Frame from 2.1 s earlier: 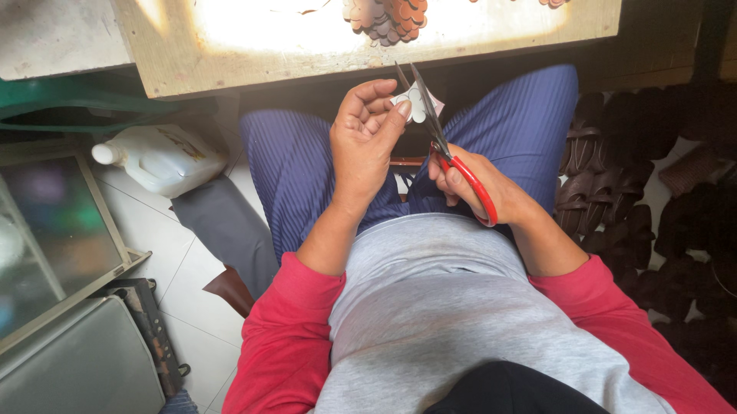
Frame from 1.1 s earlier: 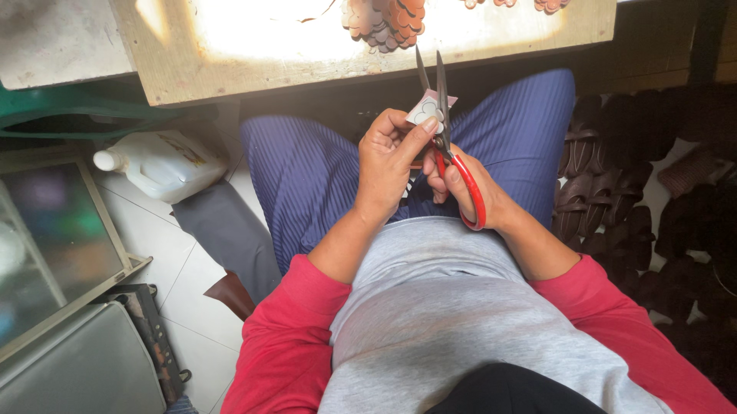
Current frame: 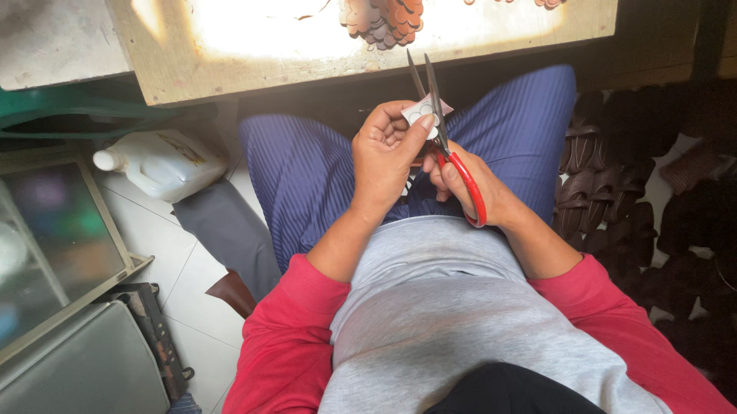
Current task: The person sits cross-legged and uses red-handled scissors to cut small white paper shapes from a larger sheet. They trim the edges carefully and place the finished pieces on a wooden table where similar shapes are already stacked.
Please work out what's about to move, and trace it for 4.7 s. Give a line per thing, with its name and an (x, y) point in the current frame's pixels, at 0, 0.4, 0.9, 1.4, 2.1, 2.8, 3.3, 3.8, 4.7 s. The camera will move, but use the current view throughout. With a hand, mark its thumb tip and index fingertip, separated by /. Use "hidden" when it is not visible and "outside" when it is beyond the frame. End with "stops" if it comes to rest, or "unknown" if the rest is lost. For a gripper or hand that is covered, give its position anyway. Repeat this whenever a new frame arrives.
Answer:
red-handled scissors: (444, 143) (447, 144) (443, 145) (439, 147) (437, 147) (440, 147) (438, 151) stops
white flower cutout: (424, 114) (428, 117) (418, 117) (410, 116) (399, 110) (406, 111) (400, 106) (397, 105) (407, 107)
left hand: (425, 119)/(422, 108) (429, 123)/(425, 110) (419, 121)/(416, 106) (406, 115)/(403, 103) (408, 115)/(396, 95) (411, 119)/(402, 96) (399, 114)/(389, 94) (389, 109)/(376, 89) (395, 109)/(382, 91)
right hand: (447, 163)/(426, 167) (450, 165)/(433, 174) (447, 165)/(437, 178) (442, 167)/(438, 181) (438, 168)/(436, 181) (446, 167)/(437, 178) (440, 171)/(442, 184) (437, 174)/(444, 190) (435, 172)/(433, 182)

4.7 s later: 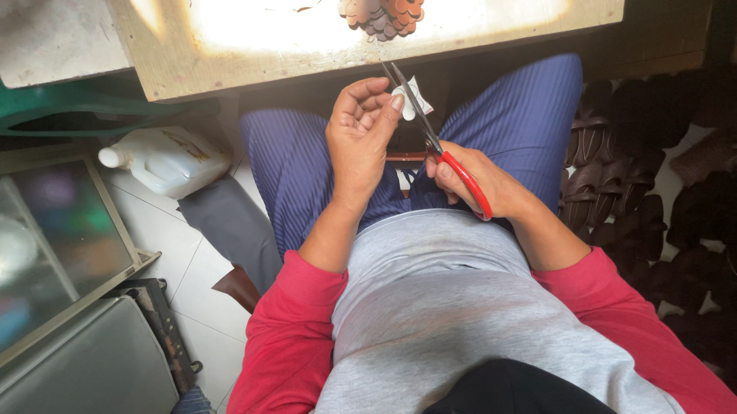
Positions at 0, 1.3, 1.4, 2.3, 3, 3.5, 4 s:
white flower cutout: (409, 99) (427, 100) (424, 100) (425, 112) (424, 112) (420, 109) (410, 109)
left hand: (396, 102)/(383, 83) (426, 114)/(419, 121) (425, 114)/(419, 116) (424, 117)/(421, 102) (421, 115)/(420, 100) (418, 114)/(411, 94) (407, 110)/(398, 89)
right hand: (437, 165)/(435, 175) (448, 158)/(440, 170) (446, 158)/(441, 170) (452, 157)/(440, 167) (450, 157)/(434, 167) (445, 156)/(439, 168) (443, 157)/(443, 174)

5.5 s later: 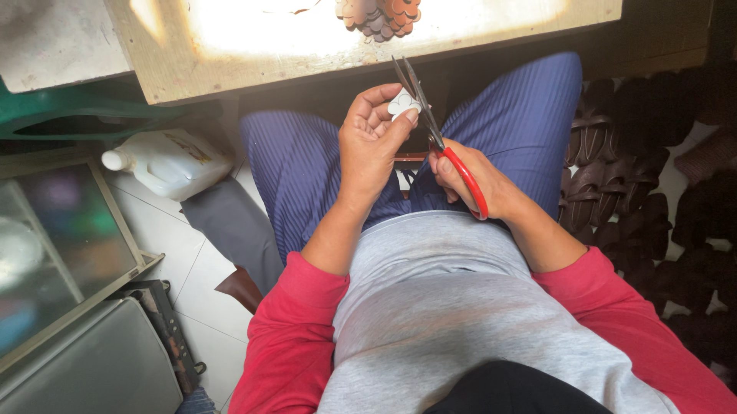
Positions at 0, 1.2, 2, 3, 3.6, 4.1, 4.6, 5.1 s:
white flower cutout: (404, 105) (405, 102) (402, 98) (399, 100) (411, 104) (421, 101) (423, 105) (424, 109)
left hand: (412, 113)/(399, 87) (409, 112)/(395, 84) (397, 108)/(381, 77) (388, 105)/(369, 76) (408, 113)/(401, 95) (421, 114)/(418, 116) (413, 109)/(410, 96) (415, 112)/(413, 101)
right hand: (440, 159)/(437, 172) (438, 158)/(431, 169) (435, 161)/(442, 176) (434, 164)/(449, 185) (440, 158)/(429, 169) (442, 156)/(426, 166) stops

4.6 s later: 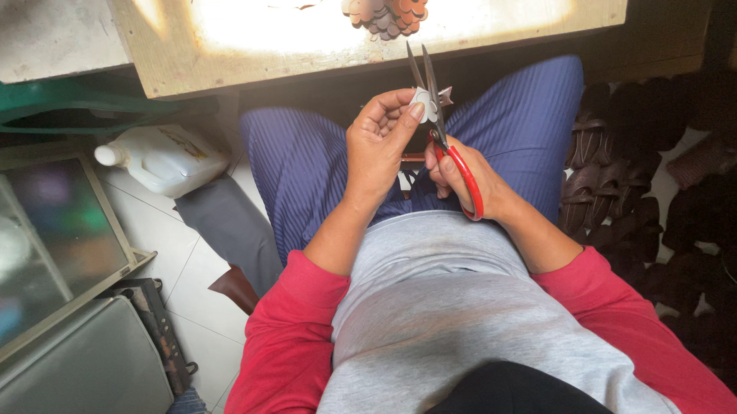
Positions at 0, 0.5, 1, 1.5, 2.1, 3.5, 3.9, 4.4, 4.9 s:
white flower cutout: (426, 105) (427, 109) (427, 110) (428, 113) (424, 112) (400, 104) (409, 109) (408, 106) (400, 105)
left hand: (416, 109)/(414, 96) (418, 112)/(416, 101) (421, 112)/(419, 104) (420, 115)/(419, 97) (416, 115)/(409, 92) (402, 105)/(390, 79) (416, 114)/(402, 86) (412, 114)/(397, 85) (401, 110)/(385, 81)
right hand: (445, 157)/(430, 166) (442, 162)/(430, 162) (441, 160)/(424, 150) (444, 160)/(427, 154) (445, 159)/(439, 169) (436, 159)/(437, 175) (435, 160)/(431, 162) (441, 160)/(439, 171) (436, 162)/(441, 176)

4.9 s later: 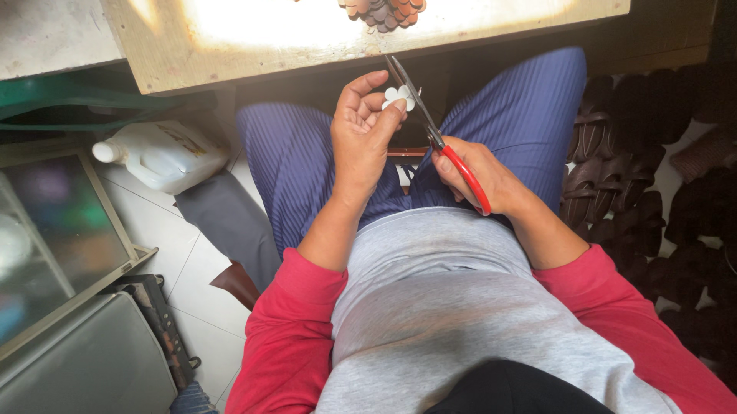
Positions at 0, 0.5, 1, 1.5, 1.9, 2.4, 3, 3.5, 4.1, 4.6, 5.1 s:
white flower cutout: (398, 99) (396, 94) (401, 94) (407, 96) (407, 93) (403, 95) (413, 102) (426, 101) (430, 101) (428, 101) (431, 111)
left hand: (399, 104)/(383, 75) (390, 98)/(373, 69) (406, 104)/(387, 74) (409, 107)/(392, 75) (403, 104)/(384, 72) (393, 98)/(375, 68) (407, 102)/(400, 90) (422, 108)/(419, 105) (429, 112)/(422, 117) (428, 112)/(421, 116) (425, 113)/(421, 99)
right hand: (436, 157)/(441, 171) (434, 158)/(442, 173) (436, 157)/(430, 163) (437, 155)/(438, 165) (436, 156)/(440, 170) (435, 161)/(446, 177) (441, 156)/(433, 168) (449, 151)/(432, 161) (447, 149)/(433, 157) (442, 152)/(441, 162) (446, 150)/(427, 149)

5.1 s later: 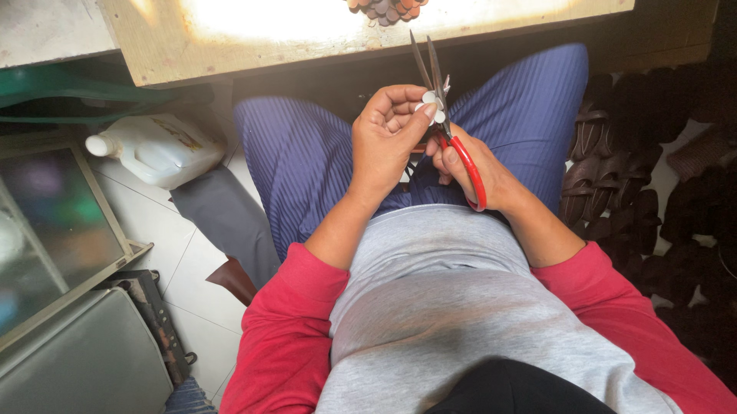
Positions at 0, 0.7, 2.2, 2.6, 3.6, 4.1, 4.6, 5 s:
red-handled scissors: (446, 125) (446, 130) (440, 132) (440, 133) (440, 124) (424, 120) (422, 1) outside
white flower cutout: (432, 107) (424, 109) (412, 106) (407, 104) (392, 84) (370, 64) outside outside
left hand: (425, 109)/(422, 95) (421, 110)/(416, 91) (409, 102)/(403, 85) (404, 101)/(397, 83) (379, 87)/(374, 62) (361, 60)/(357, 46) outside outside
right hand: (447, 147)/(427, 146) (445, 150)/(440, 160) (441, 149)/(440, 164) (439, 151)/(442, 167) (441, 140)/(441, 159) (424, 134)/(427, 152) (418, 26)/(415, 54) (425, 14)/(417, 44)

